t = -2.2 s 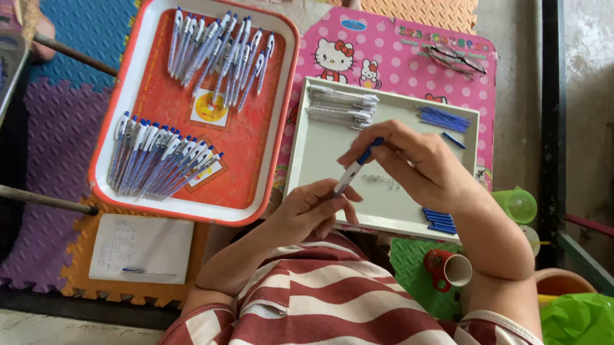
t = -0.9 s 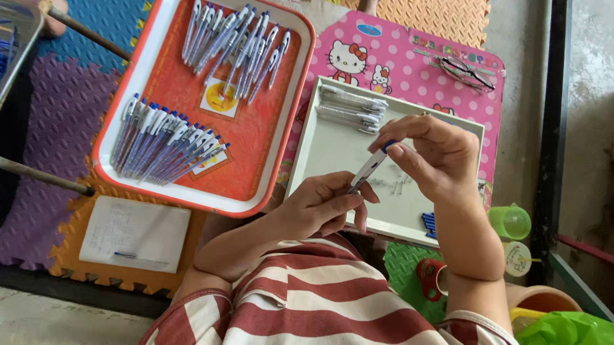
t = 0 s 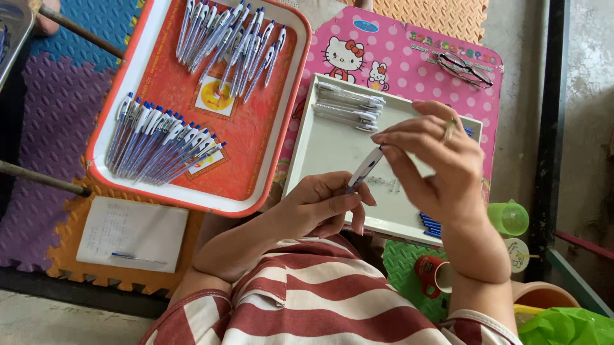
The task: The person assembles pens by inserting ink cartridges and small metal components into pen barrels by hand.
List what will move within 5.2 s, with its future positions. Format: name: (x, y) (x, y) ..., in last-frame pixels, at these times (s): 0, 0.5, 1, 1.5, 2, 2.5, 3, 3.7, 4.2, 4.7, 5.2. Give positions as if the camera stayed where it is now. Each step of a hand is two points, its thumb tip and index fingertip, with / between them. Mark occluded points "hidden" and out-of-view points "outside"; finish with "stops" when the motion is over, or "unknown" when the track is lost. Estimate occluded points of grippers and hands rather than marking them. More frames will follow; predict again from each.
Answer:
clear pen with white clip: (365, 170) (361, 170) (363, 193) (364, 205) (364, 221) (370, 218) (163, 130) hidden hidden hidden hidden
left hand: (355, 197)/(369, 204) (350, 182)/(360, 181) (346, 202)/(352, 192) (352, 216)/(363, 211) (347, 227)/(361, 213) (354, 227)/(372, 210) (164, 137)/(159, 120) (185, 145)/(149, 118) (285, 126)/(282, 105) (388, 162)/(391, 162) (385, 167)/(384, 172)
right hand: (387, 144)/(380, 147) (333, 181)/(331, 157) (388, 187)/(348, 206) (351, 212)/(352, 203) (381, 215)/(358, 231) (356, 221)/(358, 213) (383, 201)/(360, 208) (379, 201)/(360, 203) (354, 206)/(356, 208) (373, 212)/(361, 210) (458, 131)/(455, 124)

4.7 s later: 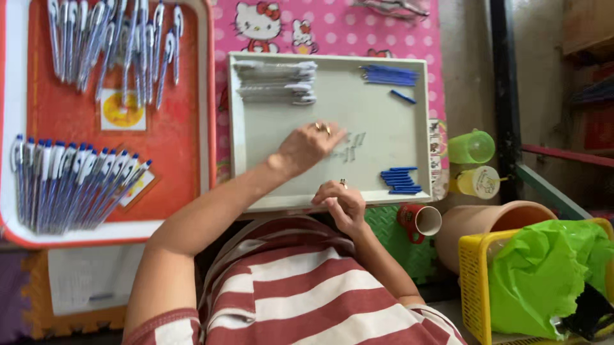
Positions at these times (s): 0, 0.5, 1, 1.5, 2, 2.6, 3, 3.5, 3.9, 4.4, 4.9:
thin blue ink refill: hidden hidden hidden hidden (415, 107) (394, 152) (392, 162) (329, 175) (313, 183) (323, 185) (290, 184)
small metal spring: hidden hidden hidden hidden hidden hidden hidden (253, 182) (257, 188) (261, 192) hidden
left hand: (336, 136)/(339, 135) (336, 141)/(335, 147) (334, 147)/(345, 145) (326, 155)/(340, 148) (331, 149)/(338, 145) (289, 173)/(296, 172) (288, 169)/(291, 167) (257, 187)/(244, 167) (263, 192)/(250, 174) (264, 196)/(251, 177) (286, 192)/(279, 175)
right hand: (327, 199)/(315, 199) (399, 84)/(394, 77) (400, 77)/(397, 79) (404, 79)/(402, 77) (418, 133)/(421, 129) (396, 171)/(398, 157) (392, 170)/(393, 164) (364, 181)/(348, 176) (345, 188)/(330, 183) (354, 186)/(339, 184) (322, 168)/(308, 168)

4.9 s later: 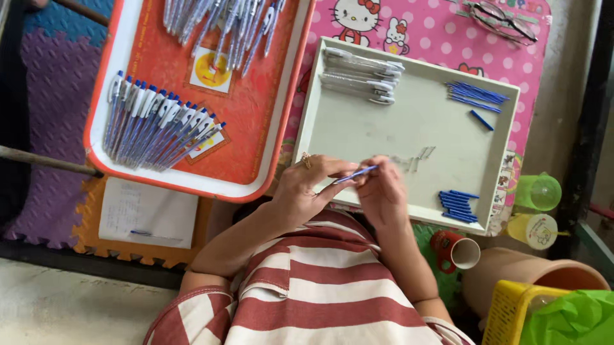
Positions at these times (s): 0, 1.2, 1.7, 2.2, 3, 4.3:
thin blue ink refill: (355, 174) (455, 185) (453, 166) (458, 173) hidden hidden
clear pen barrel with white clip: (359, 93) (363, 95) (381, 132) (381, 163) (340, 178) (301, 166)
left hand: (355, 180)/(357, 162) (359, 71)/(359, 79) (370, 124)/(377, 121) (360, 160)/(371, 158) (334, 196)/(336, 181) (302, 174)/(305, 161)
right hand: (386, 167)/(372, 164) (469, 188)/(465, 181) (481, 179)/(469, 165) (483, 177)/(466, 170) (366, 176)/(363, 161) (459, 199)/(463, 193)

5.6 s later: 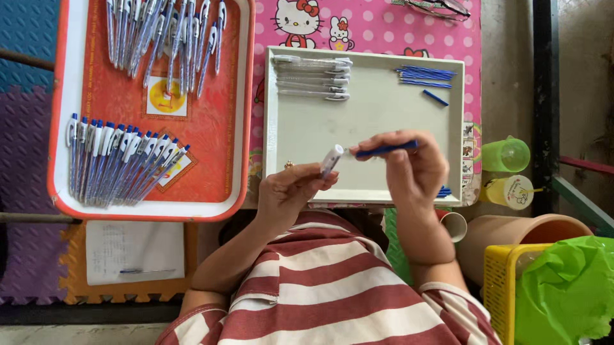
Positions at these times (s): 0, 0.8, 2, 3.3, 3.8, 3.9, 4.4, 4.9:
clear pen barrel with white clip: (328, 165) (340, 175) (340, 154) (345, 185) (337, 199) (340, 195) (196, 169) (68, 146)
blue pen plunger: (386, 149) (369, 148) (358, 136) (373, 173) hidden hidden hidden hidden
left hand: (322, 184)/(328, 168) (327, 194)/(332, 177) (325, 183)/(327, 167) (324, 195)/(328, 186) (316, 200)/(324, 188) (317, 200)/(325, 188) (288, 189)/(300, 177) (87, 164)/(70, 154)
right hand: (396, 153)/(386, 140) (363, 152)/(358, 147) (323, 168)/(335, 120) (344, 189)/(346, 167) (367, 190)/(346, 197) (371, 186)/(343, 187) (343, 187)/(358, 157) (357, 171)/(359, 157)

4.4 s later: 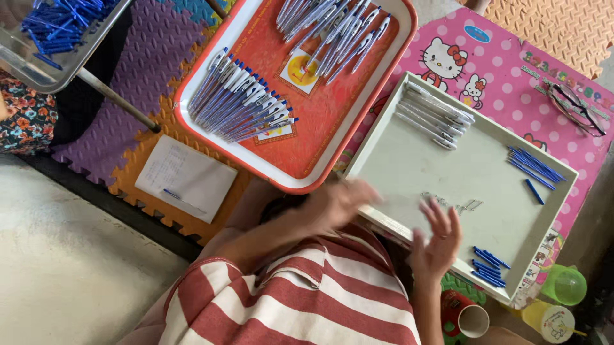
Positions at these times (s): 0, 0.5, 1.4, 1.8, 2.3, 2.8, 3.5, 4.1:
clear pen barrel with white clip: (300, 145) (208, 74) (208, 79) stops
blue pen plunger: (534, 192) (534, 192) (534, 192) (534, 192) (534, 186) (505, 247) (505, 247) hidden
thin blue ink refill: hidden hidden hidden hidden hidden (527, 171) (529, 201) (495, 250)
left hand: (359, 203)/(379, 198) (211, 95)/(205, 81) (415, 165)/(435, 160) (422, 197)/(436, 198) (428, 193)/(428, 195) (422, 200)/(430, 195) (438, 209)/(440, 207) (446, 203)/(449, 201)
right hand: (416, 228)/(450, 211) (431, 221)/(442, 210) (434, 245)/(416, 226) (490, 221)/(489, 218) (532, 193)/(529, 187) (547, 188)/(541, 179) (527, 217)/(519, 212) (490, 252)/(484, 242)

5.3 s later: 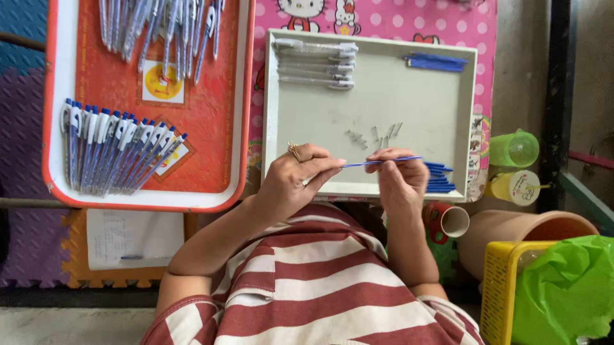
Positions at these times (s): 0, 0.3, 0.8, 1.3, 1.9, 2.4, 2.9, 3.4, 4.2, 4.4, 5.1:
thin blue ink refill: (380, 162) (376, 161) (373, 161) (384, 157) (405, 141) (380, 142) hidden hidden hidden hidden hidden
small metal spring: (342, 166) hidden hidden hidden (378, 136) hidden hidden hidden hidden hidden hidden
clear pen barrel with white clip: (317, 83) (317, 83) (317, 83) (327, 100) (340, 132) (338, 167) (326, 164) (314, 156) (321, 159) (320, 156) (326, 173)
blue pen plunger: hidden hidden hidden hidden hidden hidden hidden hidden (437, 163) (457, 146) (353, 180)
left hand: (338, 165)/(343, 163) (350, 166)/(356, 166) (329, 100)/(336, 89) (323, 101)/(322, 94) (337, 132)/(337, 126) (330, 179)/(335, 166) (324, 174)/(326, 162) (315, 162)/(319, 149) (319, 166)/(325, 154) (318, 166)/(324, 154) (333, 180)/(330, 174)
right hand: (388, 163)/(383, 157) (374, 162)/(368, 157) (381, 160)/(378, 154) (393, 159)/(389, 152) (413, 145)/(412, 138) (365, 154)/(404, 113) (352, 163)/(346, 136) (428, 172)/(427, 156) (438, 163)/(437, 156) (454, 150)/(457, 144) (352, 188)/(346, 177)

